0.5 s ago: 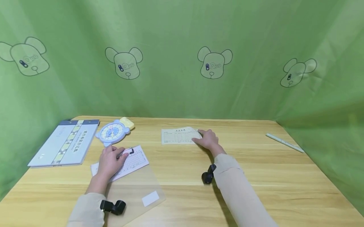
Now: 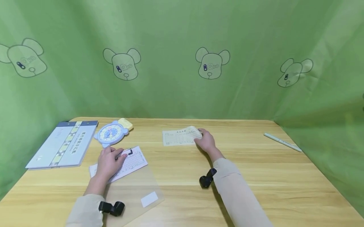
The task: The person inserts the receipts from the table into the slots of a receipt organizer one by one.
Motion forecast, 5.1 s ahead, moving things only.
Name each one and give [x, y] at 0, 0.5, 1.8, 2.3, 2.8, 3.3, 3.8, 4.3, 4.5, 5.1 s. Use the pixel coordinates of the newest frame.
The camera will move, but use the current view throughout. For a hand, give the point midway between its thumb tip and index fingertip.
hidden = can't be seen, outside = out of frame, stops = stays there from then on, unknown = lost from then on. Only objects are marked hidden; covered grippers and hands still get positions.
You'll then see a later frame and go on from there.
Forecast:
pale yellow paper receipt: [181, 137] [181, 138] [158, 158] [140, 167] [126, 170] [123, 169] stops
right hand: [206, 134] [206, 137] [187, 149] [171, 157] [157, 161] [153, 163] stops

